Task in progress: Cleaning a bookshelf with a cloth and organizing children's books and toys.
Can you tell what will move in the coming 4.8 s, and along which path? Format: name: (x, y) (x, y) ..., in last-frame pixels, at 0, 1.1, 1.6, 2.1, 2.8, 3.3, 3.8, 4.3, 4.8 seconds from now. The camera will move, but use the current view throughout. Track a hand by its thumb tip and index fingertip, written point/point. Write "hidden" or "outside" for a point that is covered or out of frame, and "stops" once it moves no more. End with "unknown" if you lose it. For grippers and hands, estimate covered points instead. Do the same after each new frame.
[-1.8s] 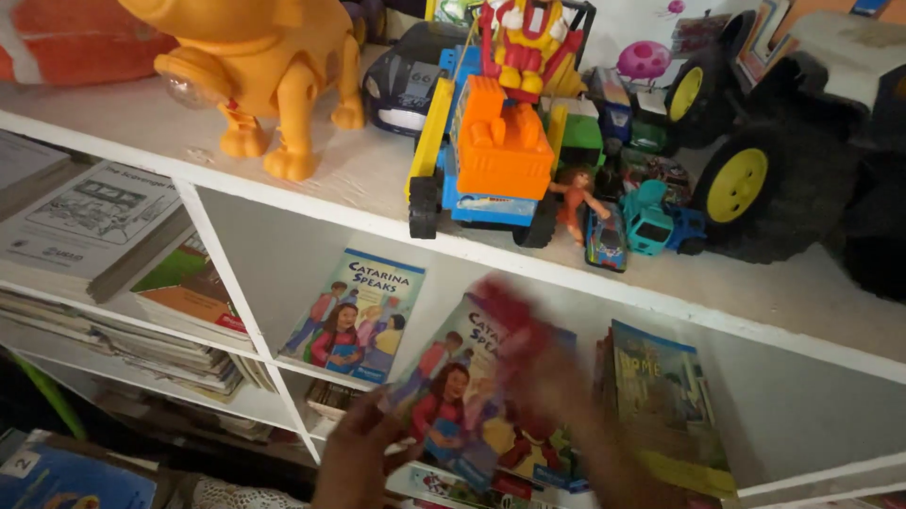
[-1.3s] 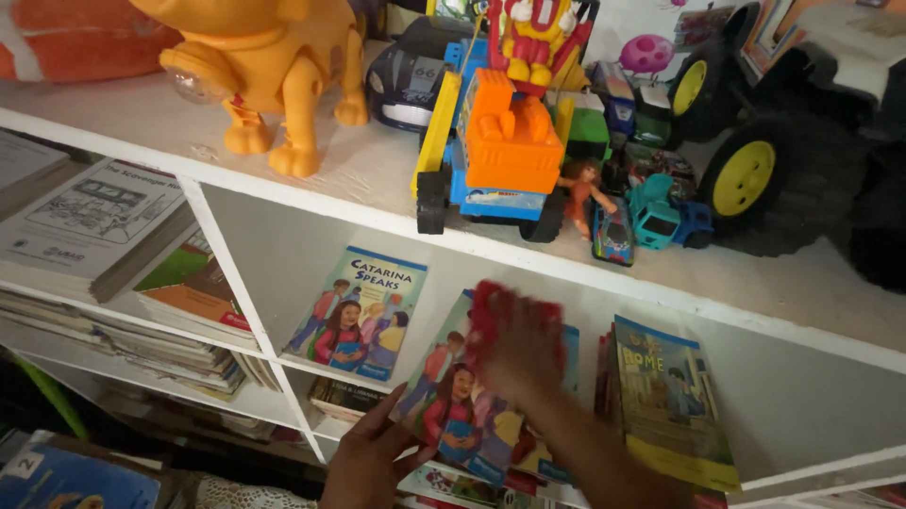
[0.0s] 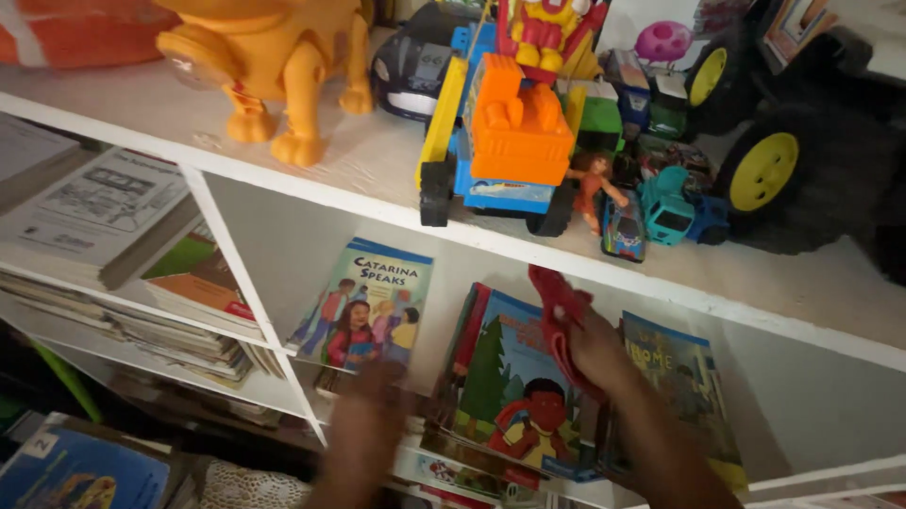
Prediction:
red cloth: (562, 318) (538, 325) (607, 333) (533, 310) (544, 327) (526, 324) (452, 392) (439, 385) (621, 325)
Mountain Trip book: (521, 385) (514, 398) (494, 366) (490, 383) (417, 359) (364, 324) stops
Mountain Trip book: hidden hidden (563, 436) (563, 436) (563, 436) (563, 436) (535, 371) (529, 375) (504, 356)
left hand: (412, 397)/(396, 367) (445, 414)/(445, 403) (469, 439)/(454, 440) (486, 474)/(482, 456) (304, 363)/(301, 362) (334, 378)/(285, 353) (430, 430)/(430, 419) (423, 429)/(428, 418) (428, 400)/(425, 382)
right hand: (554, 307)/(552, 303) (521, 356)/(526, 315) (599, 304)/(588, 332) (510, 336)/(516, 296) (520, 355)/(515, 310) (516, 351)/(513, 308) (455, 431)/(439, 369) (438, 437)/(425, 369) (613, 288)/(596, 311)

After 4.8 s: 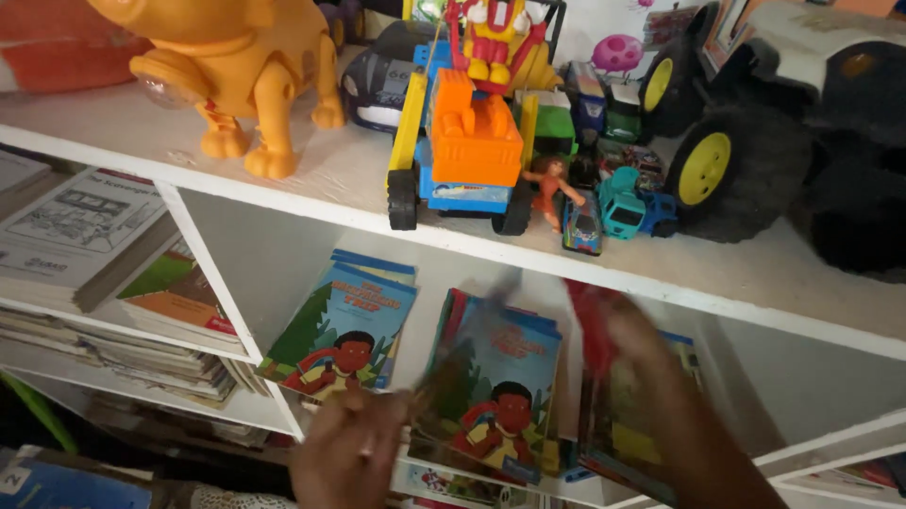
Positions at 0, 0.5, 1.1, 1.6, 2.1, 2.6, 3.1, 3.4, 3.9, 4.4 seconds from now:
red cloth: (590, 322) (418, 397) (451, 363) (587, 320) (468, 336) (502, 336) (510, 333) (547, 318) (490, 333) (474, 335)
Mountain Trip book: (462, 353) (482, 365) (488, 373) (433, 377) (424, 410) (336, 354) (345, 322) stops
Mountain Trip book: (498, 396) (498, 396) (498, 396) (498, 396) (498, 396) (498, 396) (498, 396) (464, 395) (441, 399) (455, 411)
left hand: (403, 406)/(400, 388) (450, 478)/(446, 437) (477, 475)/(476, 446) (346, 396)/(340, 377) (348, 428)/(347, 414) (329, 433)/(254, 398) (379, 400)/(369, 369) (440, 433)/(411, 429) (396, 420)/(393, 408) (404, 427)/(401, 405)
right hand: (580, 287)/(567, 310) (425, 428)/(399, 396) (455, 398)/(442, 351) (575, 292)/(567, 292) (457, 360)/(440, 317) (490, 348)/(496, 312) (509, 341)/(508, 325) (553, 303)/(548, 319) (461, 367)/(470, 318) (463, 369)/(464, 333)

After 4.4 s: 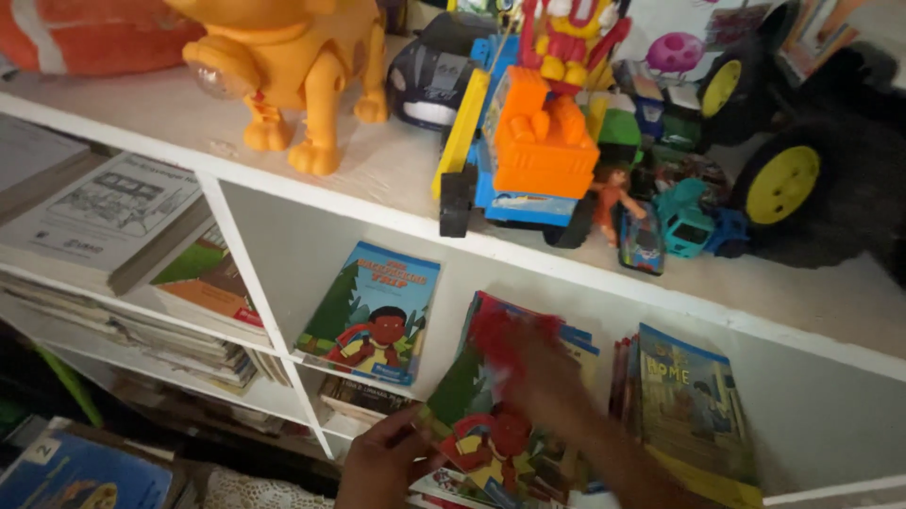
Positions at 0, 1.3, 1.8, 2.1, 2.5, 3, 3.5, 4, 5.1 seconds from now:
red cloth: (504, 336) (517, 317) (538, 322) (622, 336) (416, 412) (536, 316) (531, 317) (529, 317) (540, 337)
Mountain Trip book: (490, 416) (507, 396) (500, 405) (476, 389) (501, 377) (401, 321) (378, 313) stops
yellow Cyberspace book: (573, 370) (573, 370) (573, 370) (573, 370) (573, 370) (573, 370) (573, 370) (573, 370) (492, 409)
left hand: (428, 426)/(425, 403) (485, 474)/(484, 455) (447, 476)/(454, 456) (384, 391)/(381, 377) (423, 425)/(412, 393) (351, 383)/(348, 373) (430, 421)/(425, 387) (467, 421)/(448, 403) (425, 426)/(424, 412)
right hand: (491, 371)/(493, 334) (500, 358)/(501, 304) (537, 339)/(537, 317) (619, 298)/(607, 326) (414, 454)/(401, 388) (529, 325)/(536, 293) (517, 330)/(527, 294) (511, 331)/(522, 294) (521, 364)/(541, 340)

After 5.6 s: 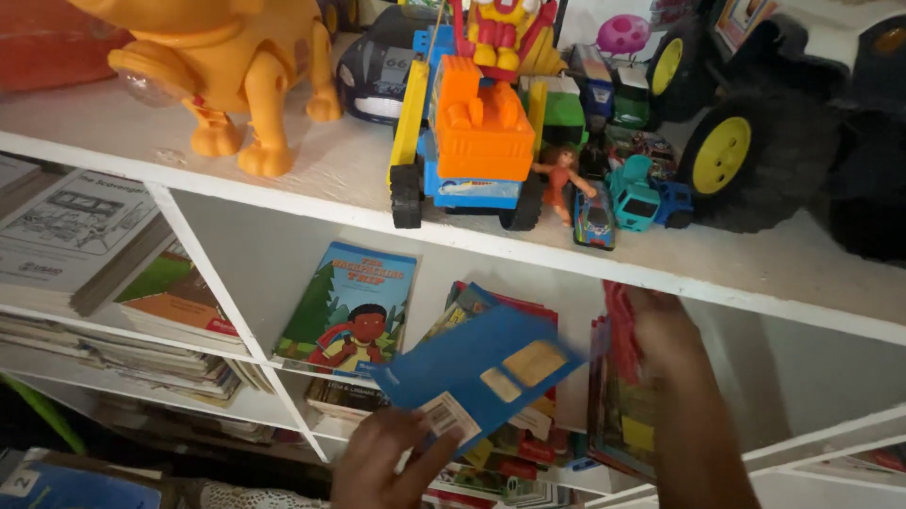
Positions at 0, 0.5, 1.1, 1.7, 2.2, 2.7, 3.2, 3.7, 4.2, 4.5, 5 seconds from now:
red cloth: (621, 325) (434, 369) (488, 332) (514, 318) (518, 294) (523, 301) (522, 288) (442, 334) (458, 340) (547, 314) (422, 388)
yellow Cyberspace book: (478, 376) (493, 357) (445, 396) (446, 374) (451, 371) (353, 309) (353, 310) (344, 310) stops
yellow and blue Home book: hidden hidden hidden hidden (474, 375) (474, 375) (474, 375) (479, 391) (483, 391) (432, 347) (472, 351)
left hand: (452, 459)/(453, 430) (453, 461)/(456, 448) (468, 470)/(459, 454) (391, 401)/(384, 400) (386, 415)/(389, 389) (311, 370)/(287, 332) (367, 406)/(368, 399) (411, 402)/(411, 405) (419, 411)/(420, 406) (378, 396)/(379, 375) (449, 453)/(449, 426)
right hand: (624, 283)/(612, 306) (441, 393)/(427, 354) (473, 363)/(470, 317) (509, 354)/(510, 354) (498, 311)/(510, 281) (512, 310)/(524, 279) (515, 307)/(527, 267) (436, 369)/(427, 315) (451, 364)/(447, 321) (545, 318)/(536, 298) (434, 404)/(432, 393)

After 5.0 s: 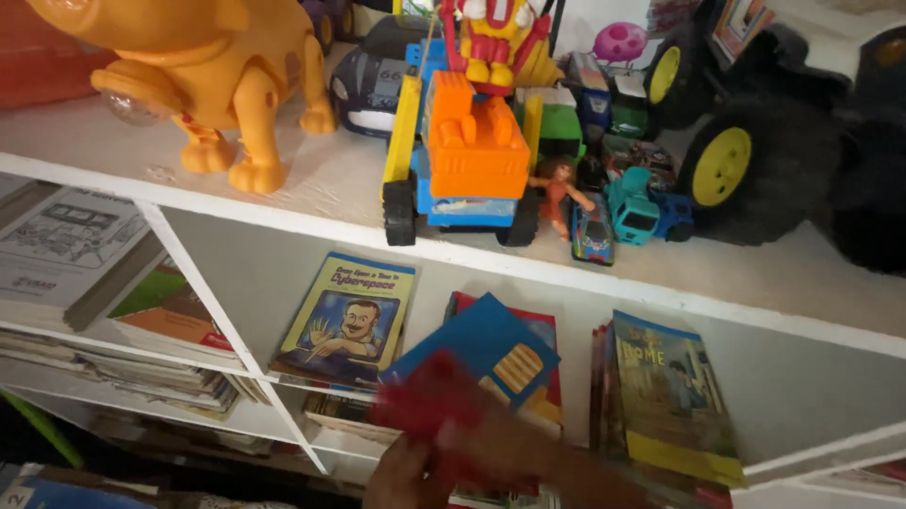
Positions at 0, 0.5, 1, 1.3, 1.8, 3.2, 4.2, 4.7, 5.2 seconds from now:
red cloth: (428, 402) (426, 367) (577, 321) (517, 318) (507, 339) (463, 390) (617, 330) (445, 403) (488, 380)
yellow and blue Home book: (478, 362) (483, 361) (439, 370) (453, 407) (451, 408) (355, 331) stops
red illustrated book: (541, 353) (541, 353) (541, 353) (541, 353) (541, 353) (492, 409) (472, 409) (518, 398) (511, 425)
left hand: (455, 468)/(455, 441) (465, 458)/(465, 458) (360, 415)/(369, 394) (385, 405)/(382, 399) (390, 434)/(391, 410) (454, 437)/(441, 414) (417, 435)/(405, 441) (469, 485)/(477, 455) (471, 491)/(484, 477)
right hand: (440, 419)/(438, 407) (434, 393)/(425, 334) (598, 293)/(577, 331) (514, 351)/(510, 314) (501, 352)/(505, 315) (467, 420)/(457, 369) (609, 311)/(602, 329) (464, 407)/(452, 374) (485, 377)/(464, 364)

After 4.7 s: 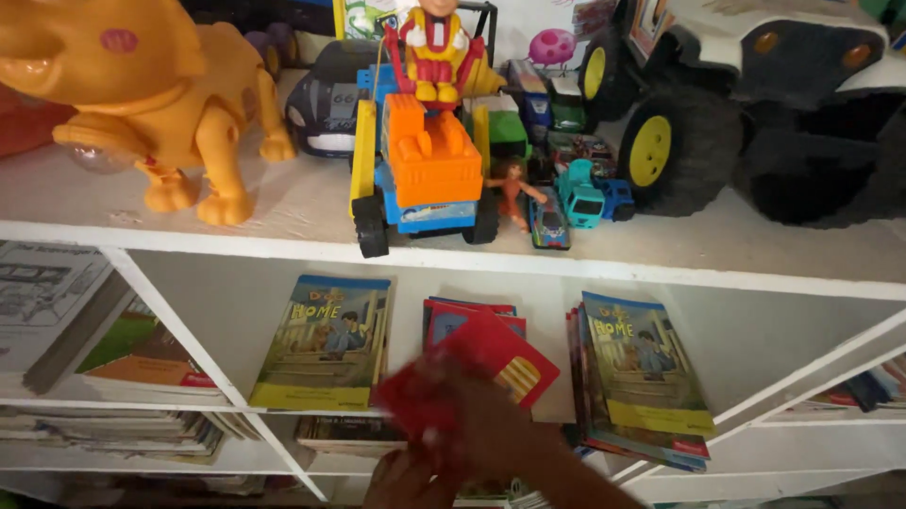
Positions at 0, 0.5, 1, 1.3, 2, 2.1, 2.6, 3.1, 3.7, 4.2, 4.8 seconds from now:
red cloth: (419, 399) (456, 371) (574, 316) (371, 416) (510, 304) (523, 303) (403, 372) (413, 378) (490, 322) (528, 302) (354, 410)
red illustrated book: (478, 376) (473, 396) (435, 378) (447, 377) (461, 389) (460, 386) (462, 377) (467, 377) (441, 396) (448, 388) (430, 374)
left hand: (453, 476)/(456, 445) (453, 477)/(464, 463) (368, 421)/(368, 395) (389, 438)/(379, 416) (400, 409)/(402, 402) (395, 402)/(398, 384) (381, 430)/(379, 421) (404, 443)/(402, 423) (432, 465)/(435, 452) (398, 438)/(401, 422) (365, 447)/(354, 422)
right hand: (437, 399)/(423, 371) (453, 368)/(432, 359) (565, 283)/(562, 301) (373, 468)/(368, 379) (510, 316)/(520, 279) (517, 308)/(530, 277) (397, 405)/(391, 348) (404, 418)/(395, 371) (501, 335)/(500, 347) (525, 324)/(522, 290) (364, 443)/(341, 394)

